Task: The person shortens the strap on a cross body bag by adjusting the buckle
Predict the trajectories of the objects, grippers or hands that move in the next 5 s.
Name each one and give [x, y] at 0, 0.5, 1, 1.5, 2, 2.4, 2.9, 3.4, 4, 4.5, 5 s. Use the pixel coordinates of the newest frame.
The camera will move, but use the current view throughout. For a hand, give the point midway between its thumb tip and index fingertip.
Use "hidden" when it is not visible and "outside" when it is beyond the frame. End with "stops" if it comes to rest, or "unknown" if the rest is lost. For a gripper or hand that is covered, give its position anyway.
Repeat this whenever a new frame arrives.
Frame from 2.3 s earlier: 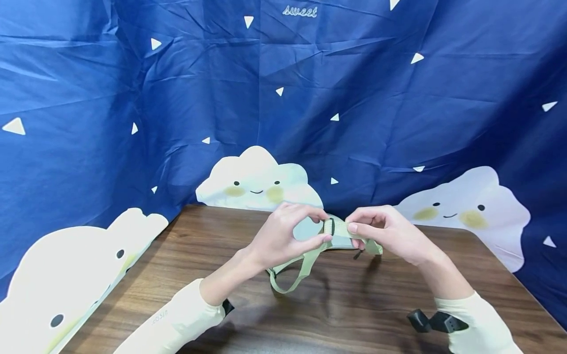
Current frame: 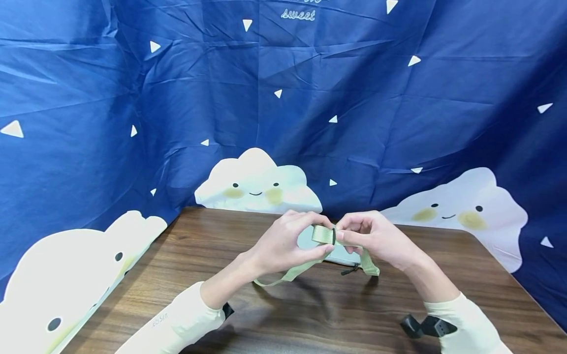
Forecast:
light green cross body bag: [330, 251] [332, 252] [332, 253] [332, 258] [332, 257] [331, 261] [327, 256] [328, 251] [328, 263] stops
left hand: [337, 238] [334, 235] [335, 235] [336, 239] [335, 239] [336, 237] [333, 231] [323, 230] [336, 229] [335, 234] [338, 235]
right hand: [344, 238] [351, 236] [348, 236] [346, 238] [348, 239] [342, 243] [352, 226] [394, 201] [348, 230] [350, 238] [346, 237]

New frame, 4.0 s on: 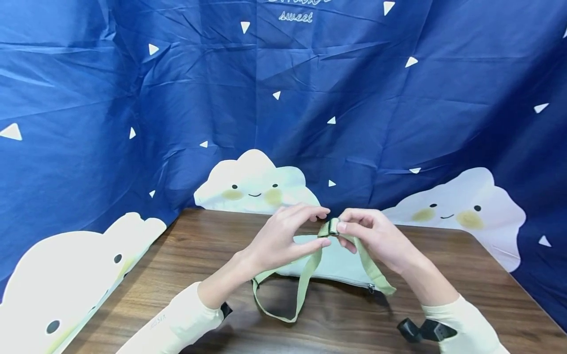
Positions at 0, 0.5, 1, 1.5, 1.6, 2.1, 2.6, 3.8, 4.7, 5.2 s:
left hand: [334, 229] [333, 235] [336, 235] [330, 237] [331, 238] [333, 239] [333, 240] [335, 241] [333, 235] [334, 239]

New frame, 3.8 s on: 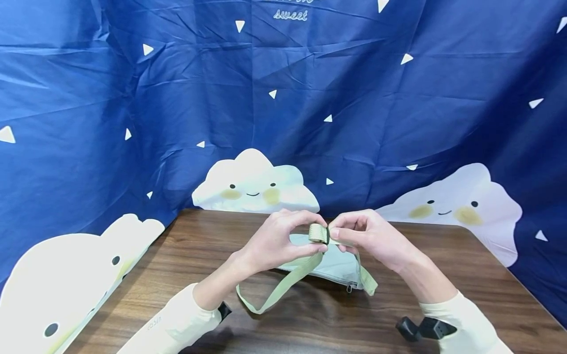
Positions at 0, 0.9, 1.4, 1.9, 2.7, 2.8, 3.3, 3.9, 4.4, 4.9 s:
light green cross body bag: [324, 264] [324, 258] [323, 260] [323, 262] [325, 253] [325, 253] [340, 249] [327, 259] [334, 275] [318, 248]
left hand: [332, 239] [329, 233] [331, 238] [332, 231] [322, 234] [321, 237] [308, 229] [353, 198] [297, 206] [266, 212]
right hand: [337, 236] [344, 236] [339, 237] [339, 236] [386, 204] [390, 202] [475, 175] [379, 161] [461, 147] [490, 159]

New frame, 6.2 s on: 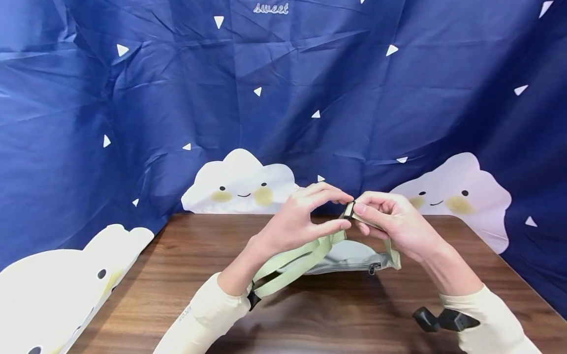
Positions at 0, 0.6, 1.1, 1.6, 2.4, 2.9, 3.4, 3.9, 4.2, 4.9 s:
light green cross body bag: [333, 258] [331, 259] [326, 259] [323, 257] [317, 254] [313, 251] [311, 251] [309, 253] stops
left hand: [354, 212] [350, 221] [350, 224] [348, 224] [345, 222] [340, 218] [341, 220] [345, 224] [342, 220] [343, 225]
right hand: [362, 216] [361, 225] [359, 226] [357, 226] [357, 224] [359, 221] [357, 222] [353, 224] [355, 221] [350, 223]

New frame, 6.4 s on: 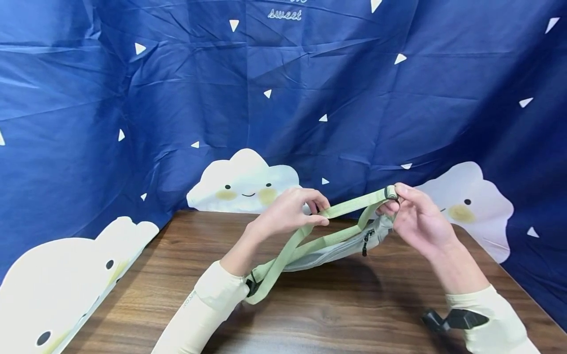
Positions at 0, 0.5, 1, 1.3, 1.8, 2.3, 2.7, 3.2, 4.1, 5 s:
light green cross body bag: [323, 253] [317, 255] [313, 252] [313, 251] [311, 250] [307, 249] [305, 248] [303, 247] [303, 247] [333, 254]
left hand: [335, 217] [359, 215] [356, 214] [355, 217] [354, 218] [353, 220] [350, 219] [351, 219] [353, 225] [339, 223]
right hand: [402, 193] [369, 213] [364, 214] [363, 216] [360, 215] [356, 218] [358, 219] [355, 219] [363, 221] [396, 204]

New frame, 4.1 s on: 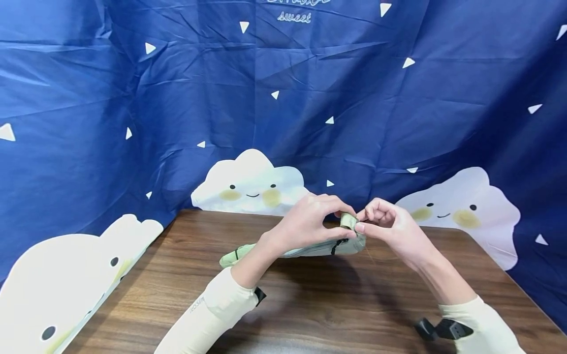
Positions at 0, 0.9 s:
light green cross body bag: [310, 250] [341, 257]
left hand: [361, 228] [347, 226]
right hand: [371, 224] [405, 208]

